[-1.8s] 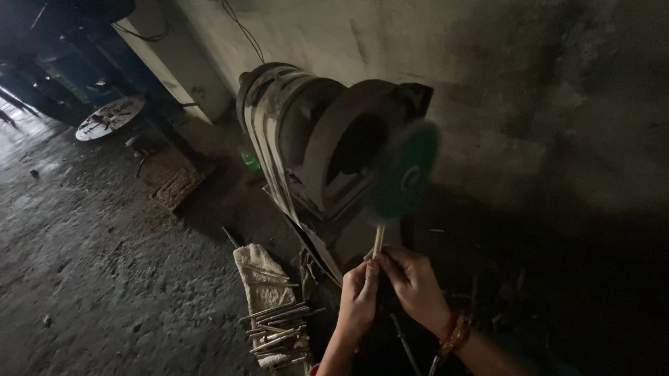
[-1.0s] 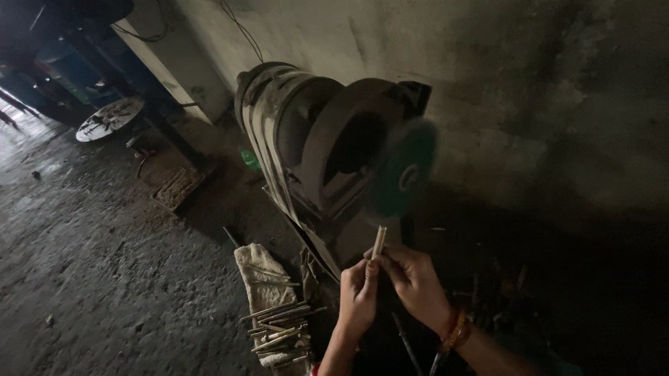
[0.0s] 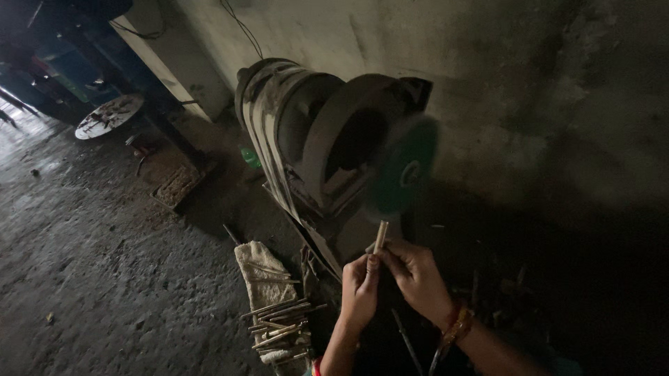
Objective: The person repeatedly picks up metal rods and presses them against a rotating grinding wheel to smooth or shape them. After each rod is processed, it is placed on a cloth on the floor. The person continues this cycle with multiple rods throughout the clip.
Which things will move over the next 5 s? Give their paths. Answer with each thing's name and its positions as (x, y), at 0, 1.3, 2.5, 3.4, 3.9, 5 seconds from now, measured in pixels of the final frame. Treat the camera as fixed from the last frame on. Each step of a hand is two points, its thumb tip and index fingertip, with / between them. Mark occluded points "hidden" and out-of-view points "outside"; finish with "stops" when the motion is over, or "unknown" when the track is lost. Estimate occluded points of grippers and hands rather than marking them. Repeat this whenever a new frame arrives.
shiny brass-colored metal rod: (379, 244) (373, 282) (416, 254) (412, 244) (416, 246) (431, 246)
left hand: (374, 253)/(387, 265) (356, 286)/(366, 296) (422, 255)/(440, 236) (404, 242)/(426, 226) (416, 249)/(420, 237) (422, 255)/(425, 233)
right hand: (381, 254)/(370, 251) (424, 240)/(407, 245) (456, 285)/(456, 262) (451, 269)/(452, 251) (440, 276)/(456, 255) (501, 265)/(492, 278)

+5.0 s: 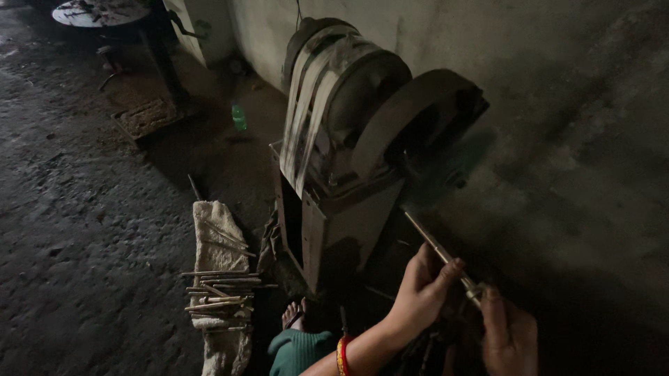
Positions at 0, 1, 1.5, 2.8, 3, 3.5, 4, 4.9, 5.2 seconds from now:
shiny brass-colored metal rod: (446, 259) outside outside hidden hidden hidden hidden hidden hidden
left hand: (459, 260)/(460, 243) outside outside (196, 347)/(204, 338) (252, 304)/(251, 292) (262, 313)/(264, 299) (252, 322)/(250, 311) (347, 324)/(344, 309) outside/(399, 372)
right hand: (496, 293)/(479, 304) outside outside outside outside (408, 352)/(410, 360) (410, 357)/(415, 367) outside outside

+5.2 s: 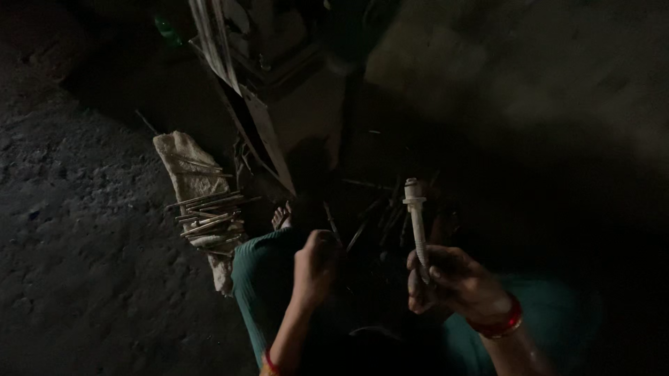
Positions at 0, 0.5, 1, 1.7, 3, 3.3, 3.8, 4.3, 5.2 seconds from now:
dull metal rod with threaded collar: (419, 235) (381, 218) (317, 137) (327, 124) (328, 130) (322, 133) (342, 128) (349, 125) (351, 125)
left hand: (336, 249)/(336, 237) (355, 213)/(371, 200) (316, 126)/(324, 116) (333, 105)/(335, 101) (331, 109)/(328, 108) (324, 113)/(331, 102) (337, 115)/(348, 121) (341, 103)/(347, 109) (345, 106)/(351, 110)
right hand: (434, 262)/(410, 260) (397, 255)/(375, 246) (324, 170)/(309, 143) (327, 173)/(317, 166) (328, 170)/(309, 151) (336, 169)/(324, 134) (368, 160)/(369, 134) (360, 149)/(364, 130) (365, 135)/(352, 146)

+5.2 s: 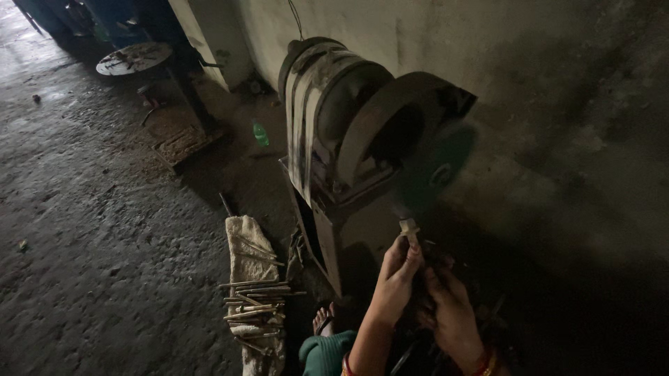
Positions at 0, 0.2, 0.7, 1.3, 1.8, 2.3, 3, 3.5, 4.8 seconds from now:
dull metal rod with threaded collar: (420, 256) (419, 256) (419, 255) (422, 257) (423, 259) (414, 278) (409, 289) (410, 289) (399, 247)
left hand: (419, 242)/(423, 245) (416, 241)/(424, 239) (416, 243)/(423, 239) (422, 246)/(426, 242) (419, 239)/(428, 238) (412, 285)/(416, 270) (402, 298)/(408, 287) (403, 298)/(407, 289) (408, 237)/(406, 226)
right hand: (432, 267)/(417, 273) (434, 268)/(425, 280) (430, 287)/(431, 268) (429, 272)/(416, 267) (436, 265)/(428, 280) (452, 280)/(452, 263) (436, 293)/(441, 289) (432, 282)/(442, 293) (390, 281)/(379, 272)

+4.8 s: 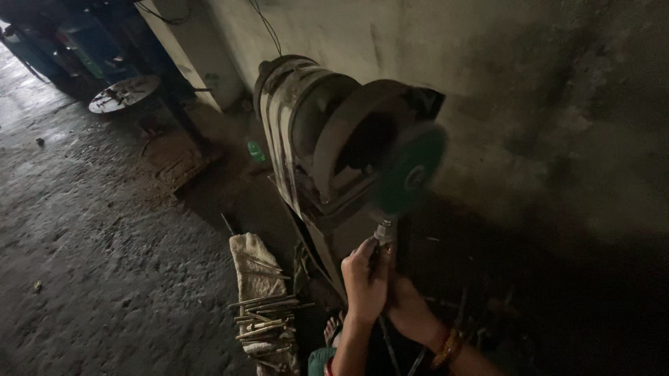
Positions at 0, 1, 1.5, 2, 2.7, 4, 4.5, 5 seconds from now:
dull metal rod with threaded collar: (382, 256) (386, 256) (382, 257) (383, 257) (375, 261) (378, 251) (408, 241) (402, 244)
left hand: (385, 247)/(383, 235) (388, 248)/(387, 242) (384, 251)/(381, 237) (383, 244)/(383, 239) (375, 249)/(380, 247) (366, 243)/(377, 244) (395, 237)/(405, 235) (384, 240)/(397, 238)
right hand: (379, 290)/(368, 281) (377, 293)/(369, 285) (374, 292)/(367, 280) (376, 290)/(368, 279) (393, 296)/(393, 265) (388, 296)/(397, 275) (398, 272)/(402, 252) (413, 266)/(415, 249)

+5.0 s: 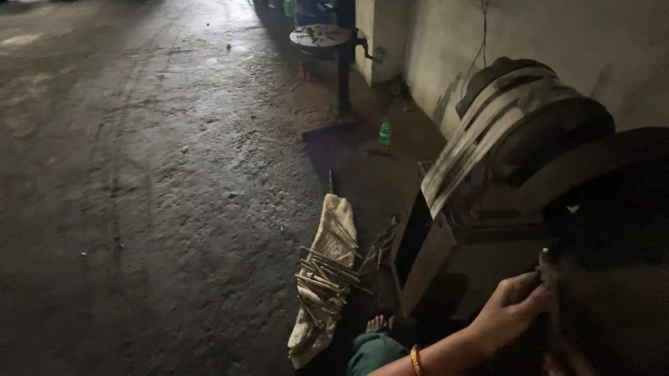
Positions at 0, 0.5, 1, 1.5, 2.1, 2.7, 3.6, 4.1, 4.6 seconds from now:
dull metal rod with threaded collar: (551, 301) (589, 318) (610, 321) (607, 320) (603, 322) (606, 320) (600, 318) stops
left hand: (547, 286)/(559, 293) (578, 302)/(599, 306) (592, 296)/(616, 308) (594, 297)/(613, 307) (590, 298)/(612, 303) (594, 295)/(619, 306) (587, 293)/(611, 302) (590, 291)/(619, 300) (590, 300)/(614, 307)
right hand: (542, 328)/(549, 313) (614, 369)/(630, 359) (639, 357)/(660, 363) (634, 354)/(661, 365) (627, 361)/(658, 361) (624, 352)/(655, 367) (616, 349)/(646, 362) (615, 341)/(646, 359) (610, 351)/(642, 364)

